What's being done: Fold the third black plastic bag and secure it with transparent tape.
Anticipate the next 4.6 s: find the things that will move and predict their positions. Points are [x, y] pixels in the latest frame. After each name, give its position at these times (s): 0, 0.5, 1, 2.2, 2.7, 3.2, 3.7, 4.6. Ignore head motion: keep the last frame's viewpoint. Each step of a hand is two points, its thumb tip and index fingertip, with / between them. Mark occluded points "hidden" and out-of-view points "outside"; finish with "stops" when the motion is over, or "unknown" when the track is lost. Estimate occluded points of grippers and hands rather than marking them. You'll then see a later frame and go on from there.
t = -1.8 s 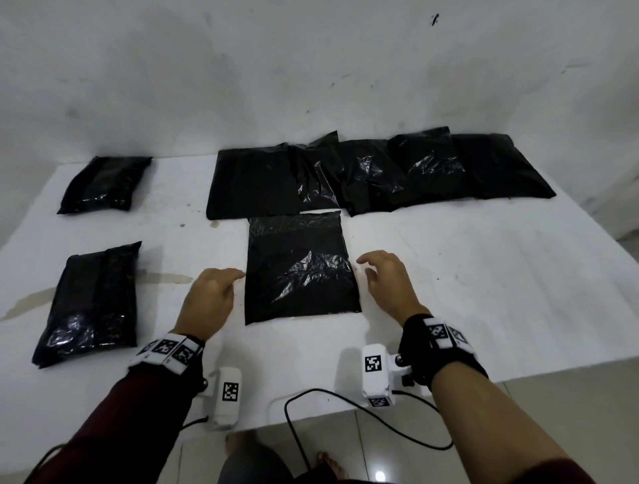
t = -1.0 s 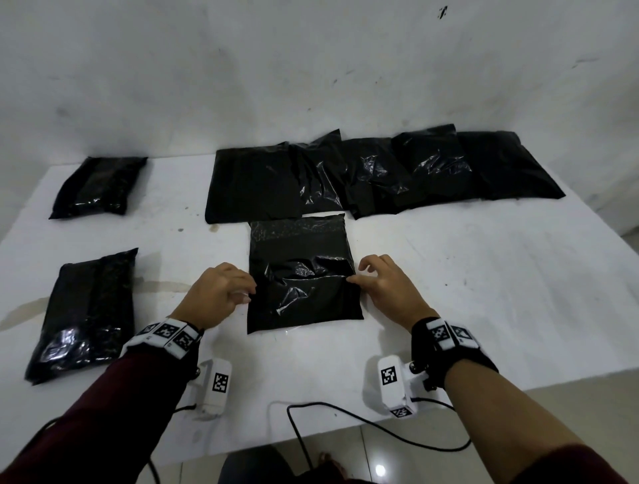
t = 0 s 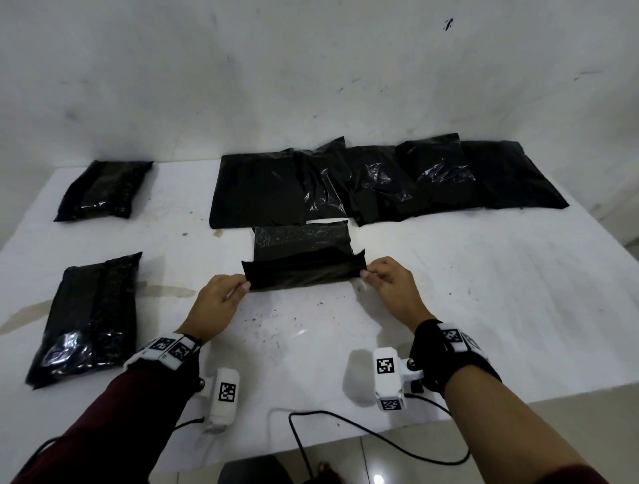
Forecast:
left hand: [244, 284]/[249, 292] [250, 267]/[252, 286] [237, 263]/[243, 285] [263, 274]/[252, 263] [311, 269]/[297, 243] [302, 268]/[288, 243] [304, 262]/[289, 239] [292, 261]/[281, 240]
right hand: [362, 272]/[362, 278] [363, 250]/[368, 276] [371, 250]/[372, 272] [368, 260]/[372, 280] [328, 251]/[326, 235] [315, 262]/[336, 232] [330, 253]/[349, 232] [320, 259]/[340, 239]

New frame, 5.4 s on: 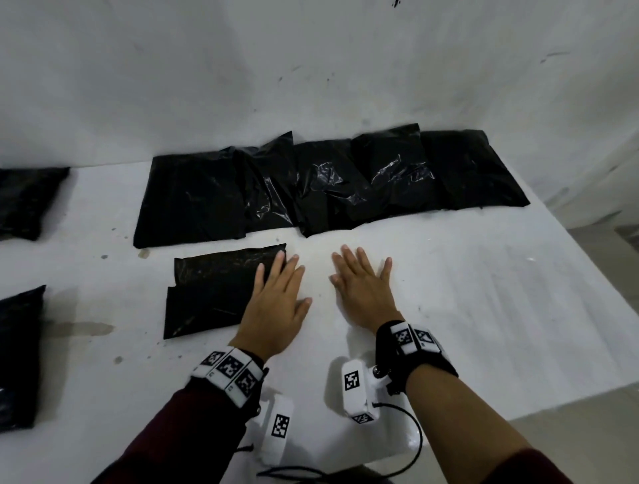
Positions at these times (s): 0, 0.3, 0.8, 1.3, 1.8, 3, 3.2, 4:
transparent tape strip: hidden hidden hidden hidden [358, 275] [377, 284] [380, 293] [430, 301]
left hand: [308, 301]/[299, 278] [350, 307]/[328, 298] [358, 298]/[337, 263] [357, 299]/[337, 265] [357, 298]/[338, 264] [374, 303]/[337, 266] [366, 304]/[359, 286] [414, 344]/[424, 352]
right hand: [335, 276]/[334, 254] [364, 268]/[364, 254] [365, 257]/[367, 248] [357, 246]/[356, 234] [357, 248]/[355, 247] [397, 254]/[377, 254] [407, 265]/[384, 262] [479, 266]/[456, 270]

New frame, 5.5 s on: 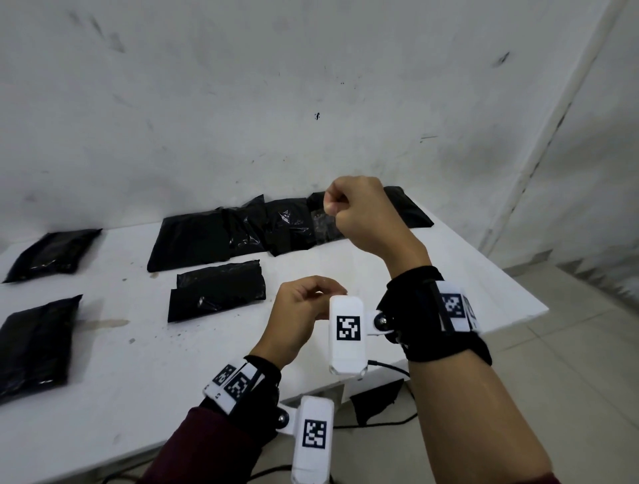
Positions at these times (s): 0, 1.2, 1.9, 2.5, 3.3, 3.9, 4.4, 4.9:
transparent tape strip: [326, 245] [279, 219] [280, 202] [242, 248] [219, 283] [220, 290] [223, 292] [251, 277]
left hand: [335, 300]/[343, 298] [257, 284]/[261, 271] [256, 262]/[257, 269] [161, 281]/[168, 281] [146, 290]/[143, 293] [150, 294]/[149, 301] [145, 271]/[143, 275] [251, 264]/[248, 260]
right hand: [344, 213]/[329, 215] [314, 165]/[316, 169] [321, 150]/[324, 150] [308, 220]/[307, 219] [294, 266]/[291, 269] [294, 276]/[292, 273] stops

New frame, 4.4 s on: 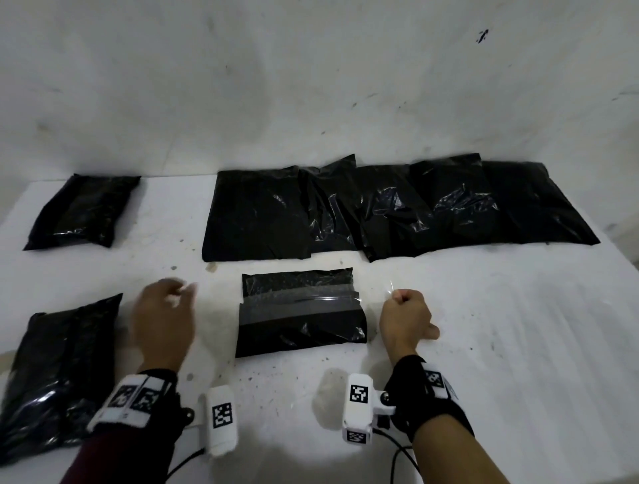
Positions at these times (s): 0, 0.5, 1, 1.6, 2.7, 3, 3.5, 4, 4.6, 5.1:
black plastic bag: [301, 311] [315, 308] [332, 308] [329, 311] [314, 314] [320, 301] [348, 298] [355, 306] [330, 313] [321, 321]
transparent tape strip: [301, 305] [343, 298] [354, 293] [340, 293] [314, 296] [314, 292] [343, 287] [348, 292] [317, 269] [311, 270]
left hand: [205, 281]/[201, 280] [351, 289]/[336, 265] [357, 278]/[349, 282] [350, 287]/[354, 272] [321, 246]/[311, 237] [254, 278]/[252, 284] [303, 299]/[312, 322] [310, 291]/[320, 278] [295, 277]/[303, 258] [275, 265]/[304, 273]
right hand: [399, 306]/[394, 296] [403, 302]/[398, 295] [407, 294]/[399, 295] [373, 299]/[373, 303] [331, 297]/[331, 292] [344, 279]/[338, 271] [366, 282]/[358, 267] [390, 307]/[379, 294] [334, 234]/[329, 250] [318, 307]/[312, 273]

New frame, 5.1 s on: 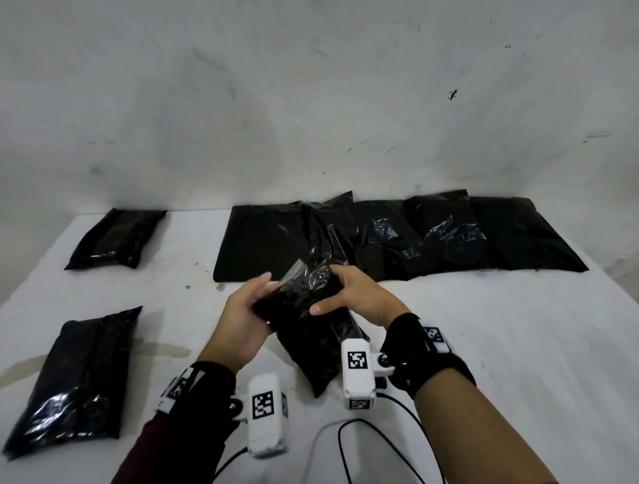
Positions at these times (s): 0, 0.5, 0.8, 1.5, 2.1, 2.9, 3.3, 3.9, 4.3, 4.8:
black plastic bag: [310, 324] [308, 331] [309, 331] [306, 324] [292, 337] [285, 332] [288, 333] [288, 334] [292, 336] [287, 362]
transparent tape strip: [305, 282] [298, 295] [306, 300] [293, 290] [287, 328] [291, 320] [293, 328] [289, 328] [295, 326] [296, 357]
left hand: [273, 277]/[297, 283] [273, 285]/[276, 288] [291, 305]/[296, 310] [279, 300]/[294, 308] [248, 334]/[251, 377] [278, 324]/[277, 294] [281, 312]/[274, 288] [261, 308]/[256, 292] [278, 322]/[275, 298] [268, 319]/[252, 299]
right hand: [310, 315]/[306, 287] [310, 326]/[300, 293] [312, 325]/[302, 290] [295, 312]/[295, 283] [311, 317]/[329, 292] [283, 323]/[314, 290] [299, 306]/[324, 284] [311, 305]/[317, 287] [314, 318]/[314, 296] [311, 311]/[316, 333]

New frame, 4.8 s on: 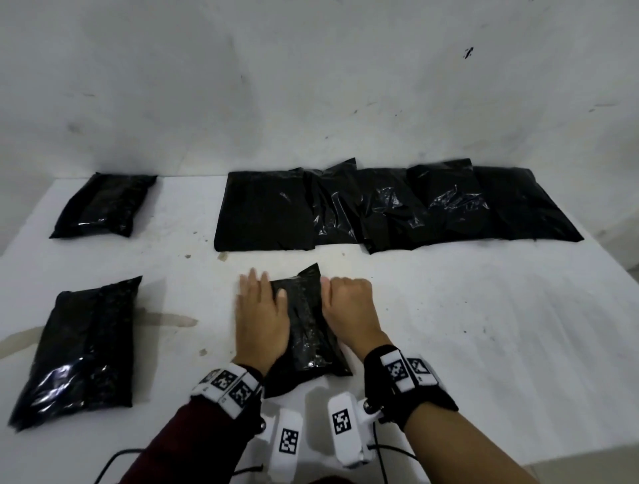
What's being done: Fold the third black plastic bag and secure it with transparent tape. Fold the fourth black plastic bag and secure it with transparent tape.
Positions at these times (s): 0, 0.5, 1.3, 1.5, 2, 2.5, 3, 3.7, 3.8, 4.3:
black plastic bag: [302, 329] [294, 328] [297, 329] [293, 325] [210, 221] [189, 207] [182, 195] [181, 203] stops
transparent tape strip: [307, 324] [298, 331] [300, 325] [295, 317] [212, 211] hidden hidden hidden hidden hidden
black plastic bag: [265, 210] [265, 210] [265, 210] [265, 210] [265, 210] [265, 210] [265, 210] [267, 205] [266, 196] [260, 165]
left hand: [277, 288]/[259, 268] [293, 306]/[281, 275] [262, 317]/[256, 320] [277, 321]/[263, 311] [189, 217]/[188, 204] [174, 206]/[160, 187] [192, 200]/[181, 199] [225, 225]/[223, 230] [220, 214]/[220, 215] [188, 119]/[187, 117]
right hand: [323, 279]/[326, 301] [298, 291]/[297, 269] [325, 305]/[329, 312] [305, 309]/[316, 306] [214, 231]/[228, 211] [200, 215]/[208, 193] [215, 205]/[223, 190] [317, 234]/[316, 236] [314, 217]/[314, 218] [335, 103]/[331, 103]

